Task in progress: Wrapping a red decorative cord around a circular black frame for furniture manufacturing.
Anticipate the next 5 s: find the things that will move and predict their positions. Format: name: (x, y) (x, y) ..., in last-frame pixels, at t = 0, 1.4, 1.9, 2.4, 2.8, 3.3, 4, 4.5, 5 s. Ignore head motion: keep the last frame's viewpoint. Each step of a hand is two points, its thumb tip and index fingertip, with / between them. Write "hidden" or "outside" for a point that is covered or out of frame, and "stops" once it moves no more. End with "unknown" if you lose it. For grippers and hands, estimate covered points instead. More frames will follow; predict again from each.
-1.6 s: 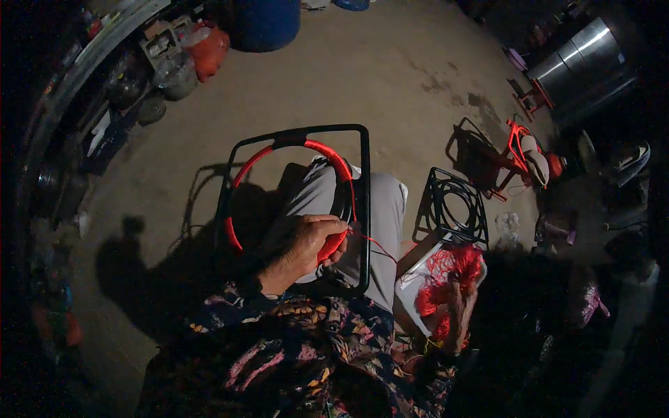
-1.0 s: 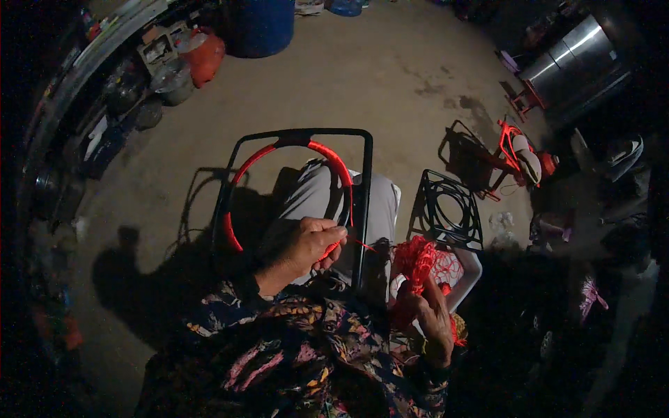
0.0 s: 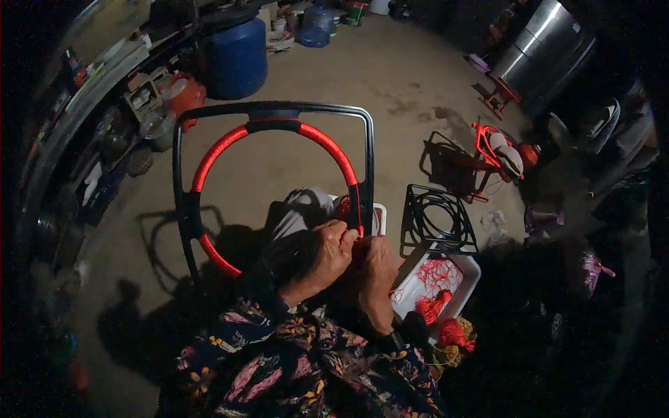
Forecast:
black square frame with red-wrapped ring: (276, 204) (271, 229) (289, 234) (290, 240) (297, 240) (294, 240) (291, 238) (279, 240) (279, 239)
bundle of red cord: (347, 217) (347, 267) (322, 218) (307, 209) (341, 186) (353, 152) (482, 298) (408, 273) (465, 314)
left hand: (354, 230)/(341, 238) (335, 256)/(324, 267) (346, 265)/(335, 275) (328, 278)/(323, 277) (338, 265)/(326, 274) (326, 279)/(318, 282) (336, 252)/(333, 266) (328, 258)/(329, 260) (331, 256)/(334, 263)
right hand: (360, 254)/(365, 241) (351, 215)/(345, 215) (367, 188)/(367, 194) (321, 216)/(321, 199) (341, 200)/(342, 187) (342, 154)/(343, 160) (470, 300)/(471, 300) (399, 289)/(403, 272) (472, 312)/(481, 304)

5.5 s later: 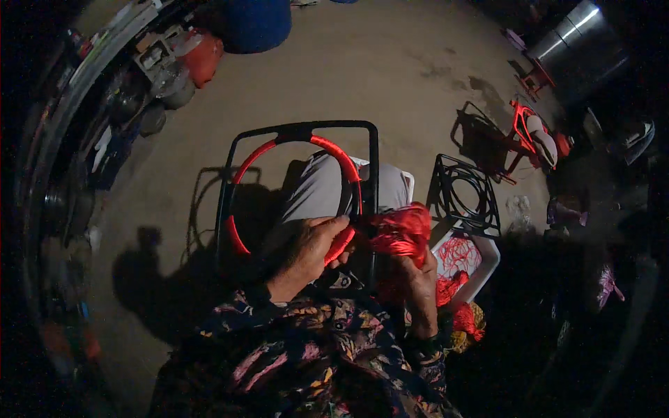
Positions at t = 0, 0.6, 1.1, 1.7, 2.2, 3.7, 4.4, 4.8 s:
black square frame with red-wrapped ring: (294, 204) (294, 204) (276, 179) (267, 167) (266, 187) (300, 200) (291, 202) (290, 203)
bundle of red cord: (402, 249) (446, 257) (367, 268) (362, 206) (367, 231) (324, 185) (538, 298) (459, 259)
left hand: (345, 221)/(350, 235) (354, 226)/(354, 241) (358, 210)/(345, 220) (354, 189)/(340, 199) (343, 207)/(329, 217) (341, 245)/(342, 222) (355, 227)/(348, 243) (353, 230)/(346, 244)
right hand: (398, 253)/(401, 238) (443, 263)/(449, 248) (389, 295)/(389, 273) (362, 228)/(366, 218) (380, 217)/(383, 212) (339, 199)/(340, 183) (531, 289)/(524, 286) (452, 264)/(452, 258)

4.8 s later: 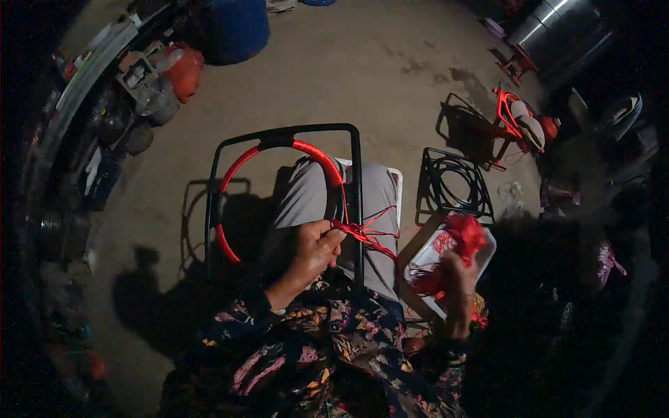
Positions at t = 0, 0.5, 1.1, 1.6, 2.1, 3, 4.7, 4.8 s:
black square frame with red-wrapped ring: (281, 208) (283, 206) (284, 206) (281, 205) (283, 205) (281, 210) (247, 161) (245, 163)
bundle of red cord: (456, 253) (389, 232) (463, 204) (542, 266) (417, 222) (418, 257) hidden hidden
left hand: (345, 231)/(340, 245) (340, 229)/(338, 240) (342, 219)/(344, 218) (344, 226)/(342, 221) (342, 229)/(341, 237) (332, 223)/(339, 238) (344, 191)/(334, 195) (342, 190)/(332, 195)
right hand: (449, 258)/(449, 252) (384, 255)/(388, 222) (453, 234)/(460, 198) (515, 275)/(518, 264) (412, 231)/(419, 215) (410, 255)/(412, 245) (329, 232)/(342, 209) (326, 233)/(339, 208)

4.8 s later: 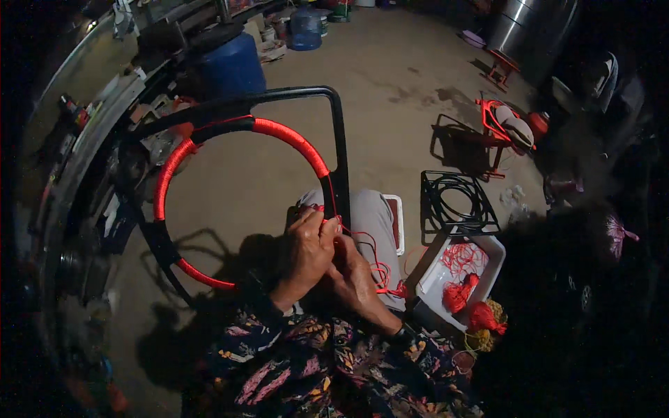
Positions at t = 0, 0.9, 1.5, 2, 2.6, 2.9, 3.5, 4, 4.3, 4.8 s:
black square frame with red-wrapped ring: (247, 205) (283, 225) (294, 217) (295, 218) (292, 226) (295, 224) (281, 230) stops
bundle of red cord: hidden (318, 216) (311, 212) (307, 227) (309, 222) (288, 222) (522, 159) (513, 271) (402, 248) (503, 240)
left hand: (331, 219)/(324, 225) (336, 263)/(332, 266) (346, 267)/(344, 265) (361, 267)/(359, 259) (355, 271)/(353, 267) (354, 269)/(350, 269) (352, 252)/(345, 262) (340, 246)/(338, 258) (335, 248)/(335, 258) (340, 253)/(340, 256)
right hand: (324, 259)/(333, 236) (339, 233)/(339, 228) (319, 219)/(313, 209) (328, 200)/(320, 191) (336, 234)/(338, 227) (304, 230)/(301, 216) (497, 177)/(473, 186) (500, 276)/(493, 277) (387, 259)/(394, 244) (494, 259)/(503, 244)

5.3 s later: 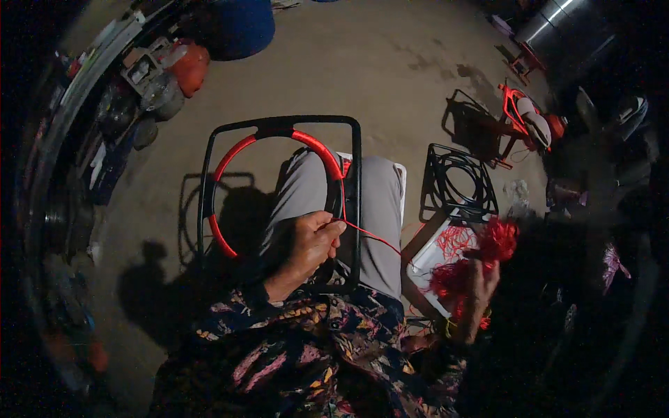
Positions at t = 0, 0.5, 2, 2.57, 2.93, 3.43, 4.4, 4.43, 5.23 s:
black square frame with red-wrapped ring: (276, 199) (283, 202) (287, 198) (280, 166) (280, 139) (267, 153) (260, 192) (261, 193) (299, 184)
bundle of red cord: (483, 259) (398, 241) (423, 259) (369, 256) hidden hidden (346, 238) (347, 234) (336, 179)
left hand: (344, 224)/(340, 233) (334, 216)/(340, 230) (352, 222)/(351, 236) (372, 207)/(362, 211) (374, 180)/(362, 185) (358, 184)/(346, 191) (339, 226)/(331, 227) (341, 228)/(331, 229) (355, 235)/(343, 238)
right hand: (475, 260)/(482, 248) (393, 248)/(395, 232) (422, 278)/(420, 261) (383, 278)/(383, 260) (367, 215)/(371, 199) (349, 231)/(348, 215) (354, 180)/(349, 174) (354, 176)/(349, 168) (349, 197)/(352, 180)

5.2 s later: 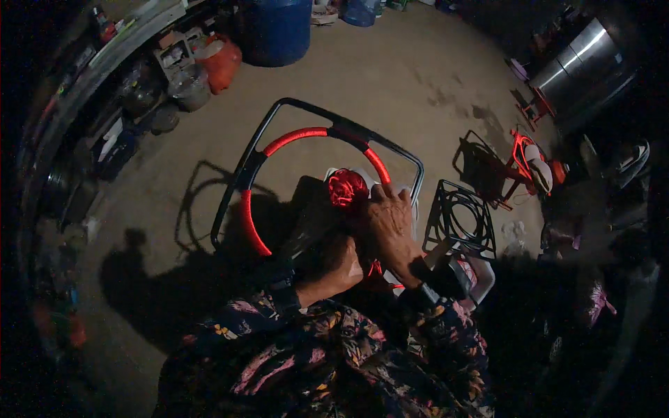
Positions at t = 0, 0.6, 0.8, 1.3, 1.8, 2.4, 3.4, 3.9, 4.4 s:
black square frame with red-wrapped ring: (316, 199) (304, 209) (305, 209) (309, 209) (304, 211) (299, 210) (300, 212) (296, 210) (303, 211)
bundle of red cord: (350, 199) (471, 169) (571, 227) (535, 287) (375, 234) (366, 238) (468, 253) (481, 245) (489, 269)
left hand: (364, 252)/(352, 254) (348, 258)/(348, 255) (352, 245)/(353, 238) (359, 247)/(358, 250) (353, 247)/(353, 253) (351, 249)/(349, 251) (357, 248)/(353, 244) (355, 246)/(349, 234) (359, 248)/(353, 258)
right hand: (360, 216)/(364, 201) (500, 156)/(470, 152) (586, 245)/(569, 227) (539, 285)/(530, 278) (385, 254)/(389, 231) (381, 256)/(384, 244) (461, 265)/(469, 252) (478, 260)/(491, 239) (483, 280)/(493, 271)

